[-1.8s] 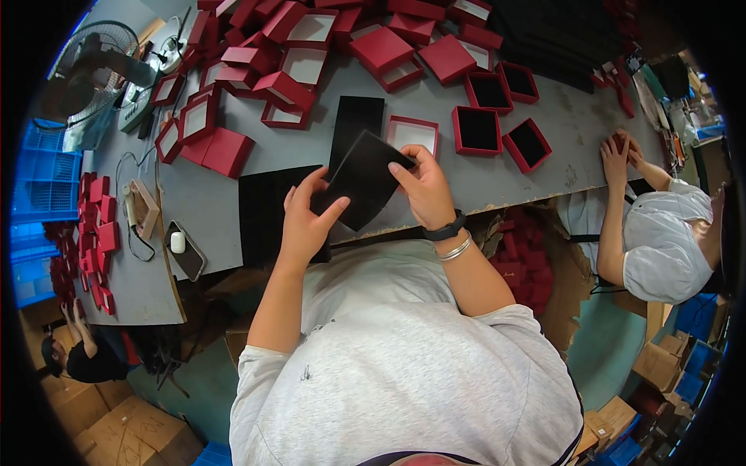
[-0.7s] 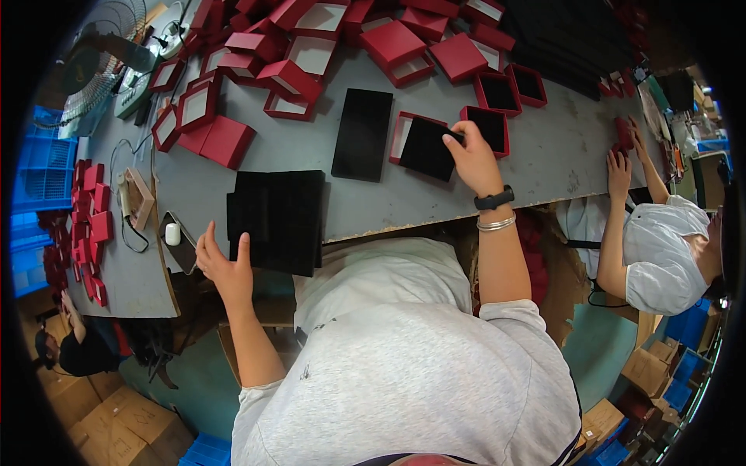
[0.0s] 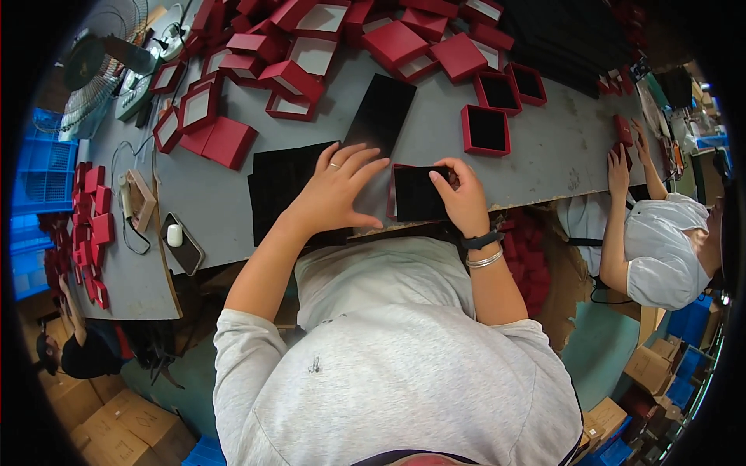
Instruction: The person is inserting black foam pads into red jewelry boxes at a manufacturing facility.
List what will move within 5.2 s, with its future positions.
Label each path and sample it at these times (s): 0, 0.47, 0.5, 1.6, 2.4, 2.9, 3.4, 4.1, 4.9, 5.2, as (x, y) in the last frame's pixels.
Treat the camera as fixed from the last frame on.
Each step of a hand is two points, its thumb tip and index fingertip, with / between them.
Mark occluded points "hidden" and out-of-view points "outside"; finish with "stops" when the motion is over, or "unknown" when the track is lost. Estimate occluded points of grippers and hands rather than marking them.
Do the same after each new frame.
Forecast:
red jewelry box: (417, 192) (399, 192) (400, 192) (401, 185) (403, 184) (450, 160) (484, 143) stops
red jewelry box: (395, 44) (395, 44) (395, 44) (395, 44) (395, 44) (395, 44) (392, 43) (426, 168) (432, 173) (430, 173)
black foam pad: (421, 193) (400, 188) (400, 188) (401, 185) (401, 184) (450, 161) (484, 142) stops
black foam pad: (270, 204) (270, 204) (270, 204) (270, 204) (270, 204) (270, 204) (270, 204) (291, 192) (433, 167) (429, 172)
left hand: (375, 222)/(380, 158) (385, 220)/(390, 158) (385, 221)/(390, 158) (392, 221)/(387, 167) (392, 219)/(393, 171) (387, 211)/(385, 156) (313, 208)/(283, 169) (322, 207)/(288, 165) (421, 207)/(408, 138) (420, 206)/(413, 146)
right hand: (429, 176)/(436, 170) (418, 173)/(424, 171) (420, 172)/(424, 171) (415, 219)/(418, 197) (408, 219)/(405, 186) (464, 191)/(463, 179) (384, 74)/(403, 44) (443, 163)/(441, 157) (446, 168)/(455, 151) (442, 172)/(450, 154)

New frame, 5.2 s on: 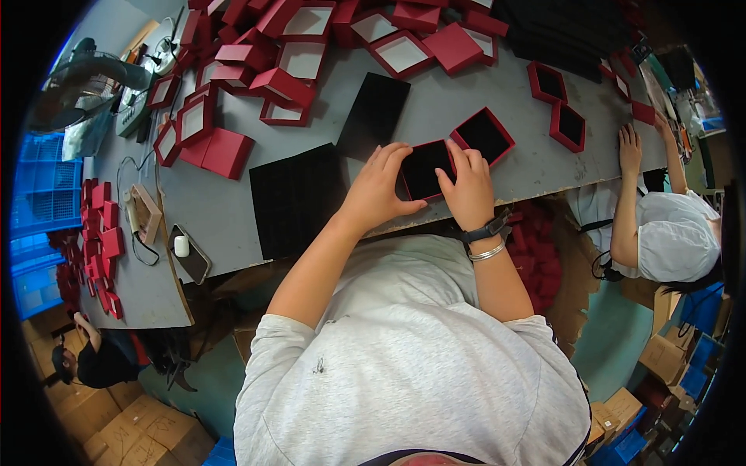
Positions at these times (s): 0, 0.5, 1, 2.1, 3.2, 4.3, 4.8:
red jewelry box: (428, 171) (430, 168) (430, 168) (488, 120) stops
red jewelry box: (401, 54) (401, 54) (401, 54) (466, 101) hidden (405, 177) (407, 172)
black foam pad: (427, 170) (431, 166) (430, 166) (489, 119) stops
black foam pad: (381, 97) (381, 97) (381, 97) (381, 97) (411, 163) stops
black foam pad: (362, 137) (362, 137) (362, 137) (362, 137) (354, 185) (304, 185) (304, 185)
left hand: (421, 205)/(410, 143) (418, 203)/(413, 185) (409, 204)/(410, 195) (318, 180)/(291, 155) (359, 211)/(362, 158) (401, 193)/(381, 145) (405, 202)/(394, 154)
right hand: (442, 168)/(449, 149) (442, 202)/(443, 190) (435, 197)/(433, 158) (455, 133)/(450, 120) (428, 150)/(428, 126) (405, 194)/(422, 158) (419, 208)/(419, 175)

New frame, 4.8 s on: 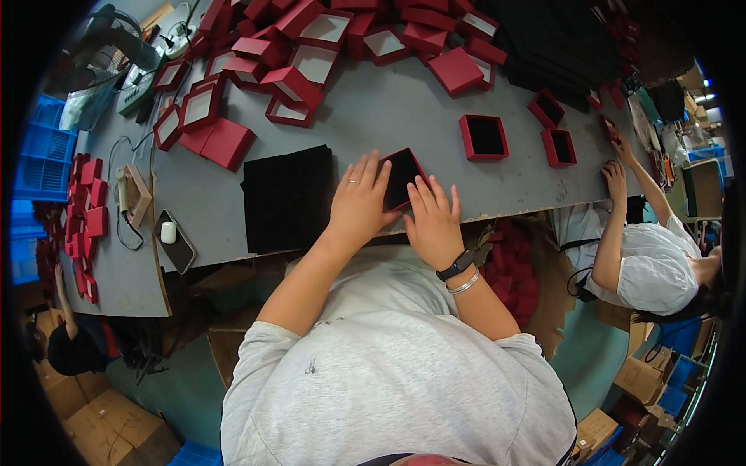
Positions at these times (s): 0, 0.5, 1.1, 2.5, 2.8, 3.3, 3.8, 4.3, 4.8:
red jewelry box: (401, 181) (398, 179) (402, 183) (395, 191) (406, 181) (477, 146) stops
red jewelry box: (291, 87) (291, 87) (291, 87) (291, 87) (291, 87) (291, 87) (388, 142) (412, 159) (406, 159)
black foam pad: (401, 178) (398, 177) (401, 182) (395, 190) (406, 180) (476, 143) stops
black foam pad: (301, 184) (301, 184) (301, 184) (301, 184) (301, 184) (301, 184) (313, 192) (420, 139) (406, 154)
left hand: (395, 210)/(390, 163) (389, 220)/(406, 202) (377, 218)/(382, 212) (377, 206)/(375, 196) (387, 215)/(391, 183) (301, 207)/(265, 168) (334, 221)/(291, 172) (407, 184)/(388, 118) (400, 189)/(377, 125)
right hand: (408, 217)/(411, 185) (421, 195)/(409, 166) (431, 208)/(405, 184) (416, 202)/(410, 179) (432, 189)/(433, 169) (338, 121)/(347, 92) (400, 131)/(406, 125) (425, 152)/(438, 129) (425, 152)/(428, 140)

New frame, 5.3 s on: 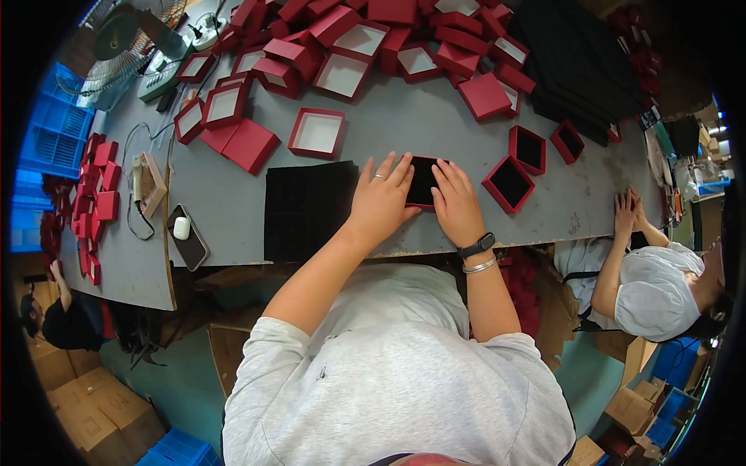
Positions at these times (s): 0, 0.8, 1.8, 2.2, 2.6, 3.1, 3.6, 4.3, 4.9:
red jewelry box: (422, 183) (422, 180) (463, 172) (486, 168) stops
red jewelry box: (317, 133) (317, 133) (317, 133) (318, 133) (403, 158) (426, 181) stops
black foam pad: (422, 182) (422, 179) (464, 171) (487, 167) stops
black foam pad: hidden hidden hidden hidden hidden hidden (414, 145) (406, 192) (443, 165)
black foam pad: hidden hidden hidden hidden hidden hidden (375, 187) (350, 228) (315, 215)
long black foam strip: hidden hidden hidden hidden hidden hidden (341, 160) (360, 170) (360, 170)
left hand: (412, 210)/(408, 167) (415, 214)/(421, 170) (327, 204)/(309, 170) unknown
right hand: (433, 190)/(436, 165) (424, 195)/(431, 171) (456, 201)/(465, 180) (340, 154)/(338, 135) (415, 184)/(416, 169) (338, 189)/(346, 169) (431, 143)/(436, 134) (423, 174)/(424, 141) (452, 159)/(459, 149)

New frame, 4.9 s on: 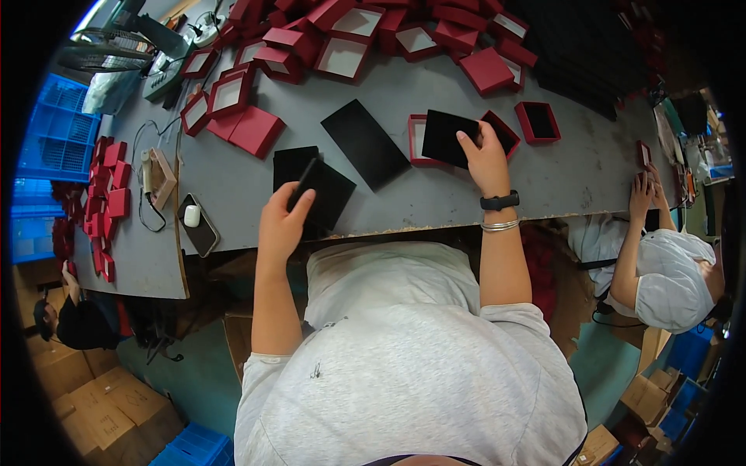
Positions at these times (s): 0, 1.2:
red jewelry box: (427, 141) (433, 184)
black foam pad: (450, 139) (437, 178)
left hand: (312, 193)/(307, 187) (419, 207)/(422, 144)
right hand: (459, 132)/(465, 122) (462, 162)/(466, 162)

